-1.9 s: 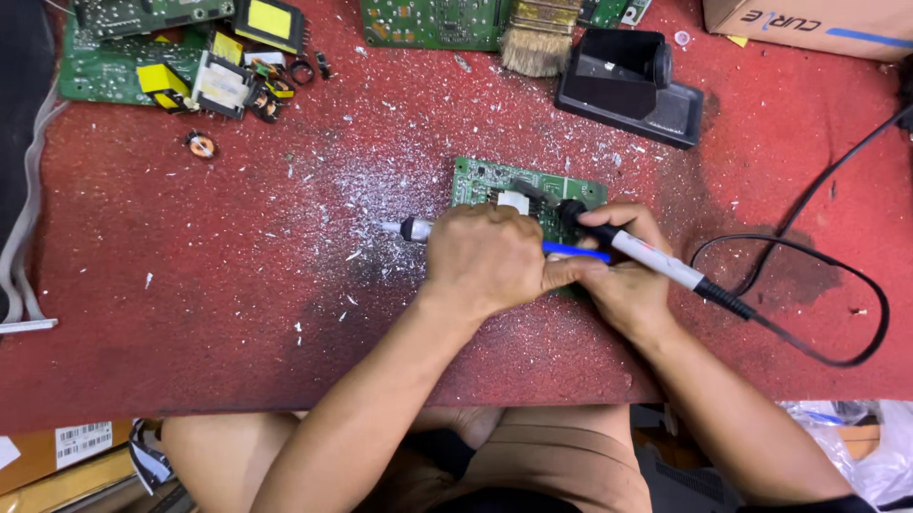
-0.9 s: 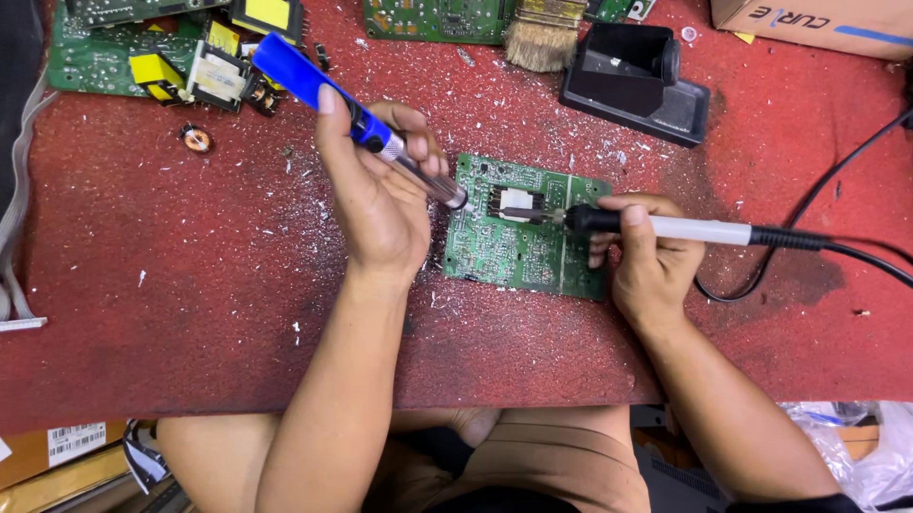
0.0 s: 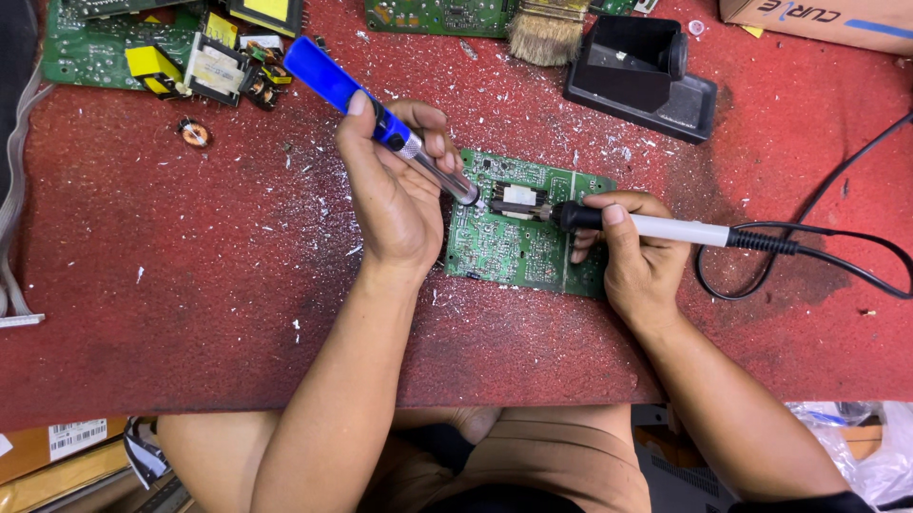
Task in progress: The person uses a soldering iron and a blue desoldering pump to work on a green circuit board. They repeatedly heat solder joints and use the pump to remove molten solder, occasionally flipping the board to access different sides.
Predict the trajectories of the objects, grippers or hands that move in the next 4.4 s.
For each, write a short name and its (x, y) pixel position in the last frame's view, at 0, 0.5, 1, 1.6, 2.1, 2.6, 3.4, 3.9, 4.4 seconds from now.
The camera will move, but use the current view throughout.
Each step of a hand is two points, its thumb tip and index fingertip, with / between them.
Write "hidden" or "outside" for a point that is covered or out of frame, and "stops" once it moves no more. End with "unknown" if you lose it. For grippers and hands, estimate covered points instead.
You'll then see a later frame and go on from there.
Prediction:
blue desoldering pump: (385, 127) (390, 127) (393, 128) (391, 121) (403, 119) (412, 114) (466, 192) (473, 220) (508, 230)
white and black soldering iron: (639, 225) (634, 231) (630, 244) (626, 257) (628, 250) (633, 239) (670, 202) (644, 228) (646, 236)
left hand: (355, 107)/(435, 126) (363, 108)/(442, 127) (367, 109)/(444, 128) (362, 106)/(443, 121) (411, 117)/(456, 116) (432, 119)/(461, 111) (506, 210)/(482, 202) (492, 222)/(487, 234) (559, 251)/(528, 233)
right hand: (610, 207)/(592, 203) (603, 213)/(587, 210) (599, 223)/(583, 218) (595, 236)/(576, 230) (598, 230)/(580, 224) (603, 219)/(588, 216) (661, 191)/(652, 158) (573, 244)/(607, 196) (568, 245)/(612, 204)

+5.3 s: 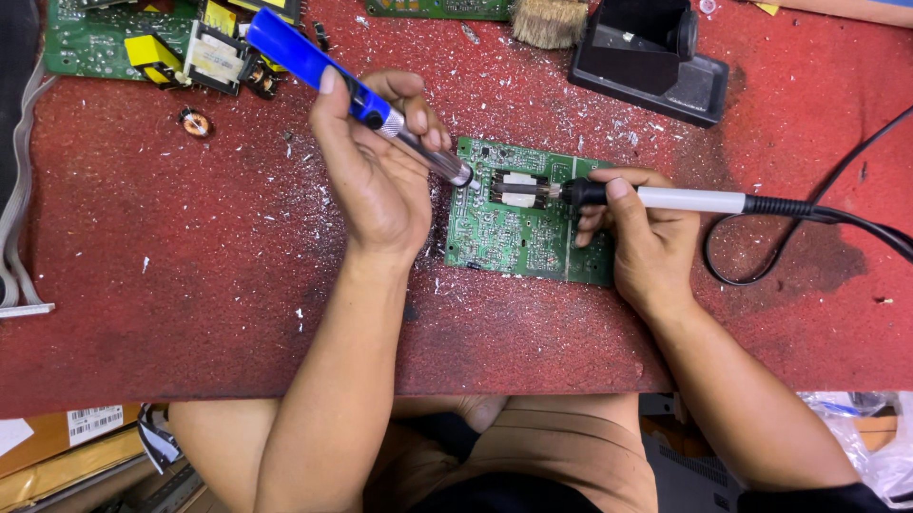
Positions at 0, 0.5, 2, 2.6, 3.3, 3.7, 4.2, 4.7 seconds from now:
blue desoldering pump: (365, 104) (374, 104) (376, 105) (379, 104) (380, 105) (380, 101) (455, 118) (431, 145)
white and black soldering iron: (649, 197) (643, 199) (635, 222) (633, 234) (633, 235) (636, 221) (696, 185) (677, 199)
left hand: (325, 85)/(415, 91) (341, 88)/(424, 94) (349, 87)/(429, 95) (356, 90)/(433, 99) (356, 91)/(434, 96) (385, 90)/(432, 86) (489, 134)/(508, 116) (478, 141)/(443, 154)
right hand: (614, 181)/(599, 176) (609, 184)/(591, 179) (585, 210)/(582, 195) (581, 218)/(584, 198) (579, 218)/(580, 200) (586, 210)/(586, 196) (683, 162)/(668, 140) (650, 183)/(658, 144)

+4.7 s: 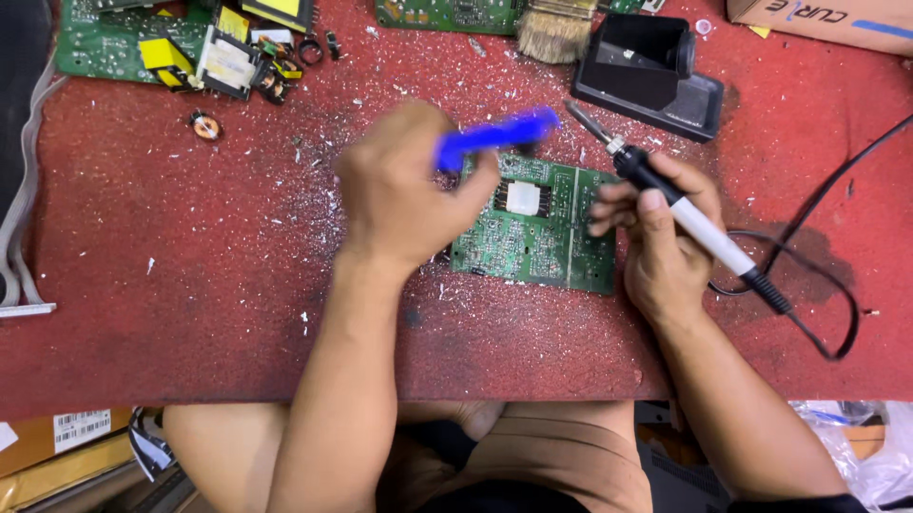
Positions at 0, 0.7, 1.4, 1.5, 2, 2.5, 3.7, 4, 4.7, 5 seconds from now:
blue desoldering pump: (442, 151) (499, 222) (505, 209) (501, 199) (492, 214) (521, 228) (339, 110) (375, 114) stops
white and black soldering iron: (679, 208) (656, 243) (692, 227) (700, 218) (650, 238) (654, 236) (663, 186) (665, 189) (649, 210) (647, 211)
left hand: (488, 148)/(454, 160) (521, 217)/(520, 228) (587, 218)/(525, 200) (581, 219)/(527, 191) (525, 219)/(520, 226) (577, 258)/(543, 229) (309, 100)/(368, 85) (353, 96)/(412, 99) (334, 98)/(403, 99) (345, 99)/(412, 100)
right hand: (653, 192)/(660, 155) (580, 239)/(618, 200) (606, 218)/(657, 187) (619, 220)/(678, 178) (581, 247)/(614, 214) (580, 248)/(613, 209) (634, 172)/(637, 146) (640, 175)/(635, 151) (600, 197)/(603, 195) (596, 197)/(599, 196)

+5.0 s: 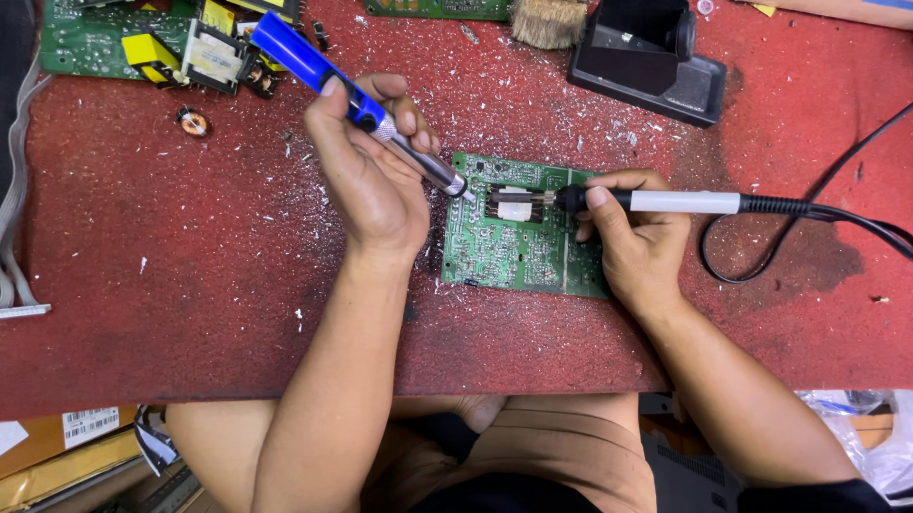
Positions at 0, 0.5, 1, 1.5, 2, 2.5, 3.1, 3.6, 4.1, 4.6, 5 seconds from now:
blue desoldering pump: (365, 111) (366, 110) (369, 109) (370, 110) (389, 98) (503, 148) (450, 161) (486, 210) (509, 214) (345, 103) (364, 105)
white and black soldering iron: (645, 201) (639, 200) (637, 214) (630, 235) (628, 236) (709, 185) (688, 195) (638, 218) (645, 212) (677, 194) (647, 197)
left hand: (330, 93)/(400, 92) (331, 91)/(401, 92) (339, 92)/(407, 93) (339, 92)/(405, 93) (401, 96)/(416, 58) (529, 164)/(539, 130) (519, 168)/(462, 177) (509, 214)/(503, 232) (574, 242)/(537, 215) (315, 89)/(396, 98) (322, 84)/(394, 74)
right hand: (593, 188)/(596, 186) (586, 190)/(589, 186) (581, 202)/(586, 196) (575, 218)/(577, 207) (572, 220)/(574, 209) (673, 158)/(673, 156) (653, 174)/(652, 150) (563, 235)/(598, 184) (570, 235)/(613, 173) (683, 172)/(622, 164) (597, 179)/(605, 184)

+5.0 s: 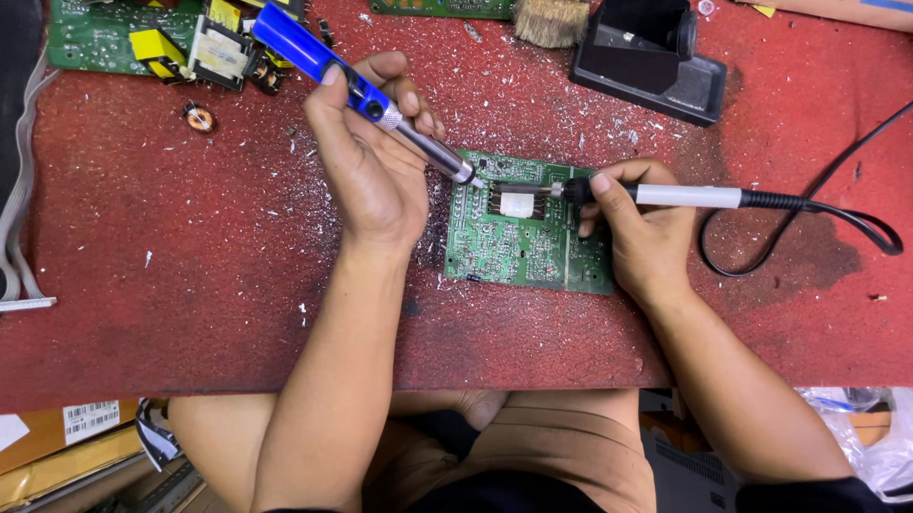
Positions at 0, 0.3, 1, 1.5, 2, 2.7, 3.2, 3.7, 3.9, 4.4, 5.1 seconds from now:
blue desoldering pump: (369, 100) (376, 100) (379, 101) (382, 100) (384, 101) (387, 101) (368, 99) (381, 100) (383, 101) (388, 102) (393, 109)
white and black soldering iron: (648, 194) (642, 197) (636, 207) (634, 219) (632, 221) (631, 223) (644, 224) (632, 233) (630, 233) (626, 246) (605, 274)
left hand: (328, 79)/(399, 69) (344, 80)/(409, 72) (349, 81)/(416, 79) (355, 84)/(419, 83) (361, 84)/(426, 80) (367, 87)/(432, 85) (349, 88)/(415, 79) (366, 87)/(426, 85) (366, 88)/(431, 79) (372, 87)/(438, 81) (378, 95)/(441, 88)
right hand: (598, 176)/(606, 180) (589, 180)/(596, 183) (575, 196)/(589, 189) (568, 206)/(583, 193) (567, 208)/(581, 195) (570, 205)/(580, 194) (589, 203)/(600, 196) (573, 217)/(593, 206) (568, 215)/(593, 205) (562, 224)/(590, 213) (548, 253)/(568, 238)

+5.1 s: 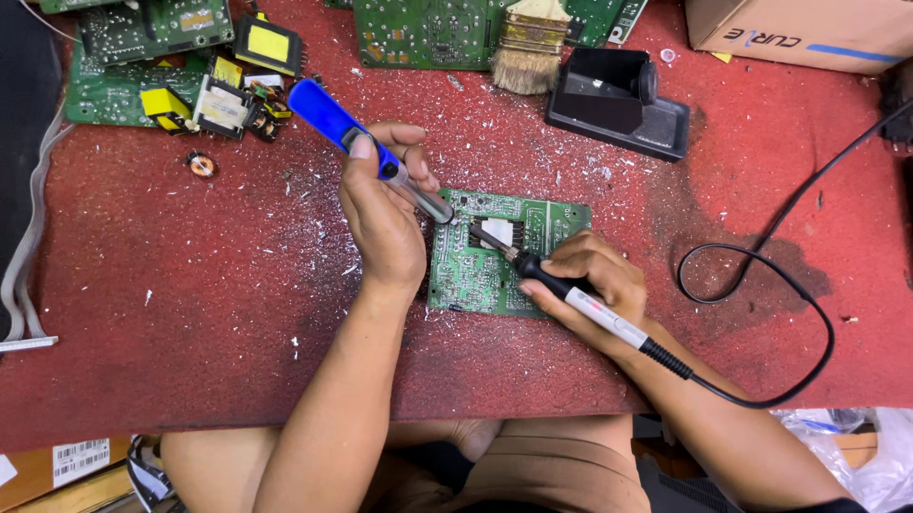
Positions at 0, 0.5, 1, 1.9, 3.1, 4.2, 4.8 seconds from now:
blue desoldering pump: (375, 155) (372, 154) (371, 152) (379, 154) (365, 154) (442, 163) (446, 226)
white and black soldering iron: (579, 301) (579, 301) (577, 300) (570, 315) (579, 297) (628, 244) (623, 225)
left hand: (361, 144)/(419, 136) (358, 143)/(413, 134) (358, 141)/(413, 133) (367, 144)/(420, 137) (351, 142)/(411, 132) (472, 166)/(484, 149) (485, 239)/(476, 226)
right hand: (526, 282)/(543, 267) (527, 281)/(545, 267) (525, 281)/(543, 268) (518, 288)/(535, 276) (525, 283)/(537, 259) (578, 228)/(594, 217) (560, 256)/(604, 177)

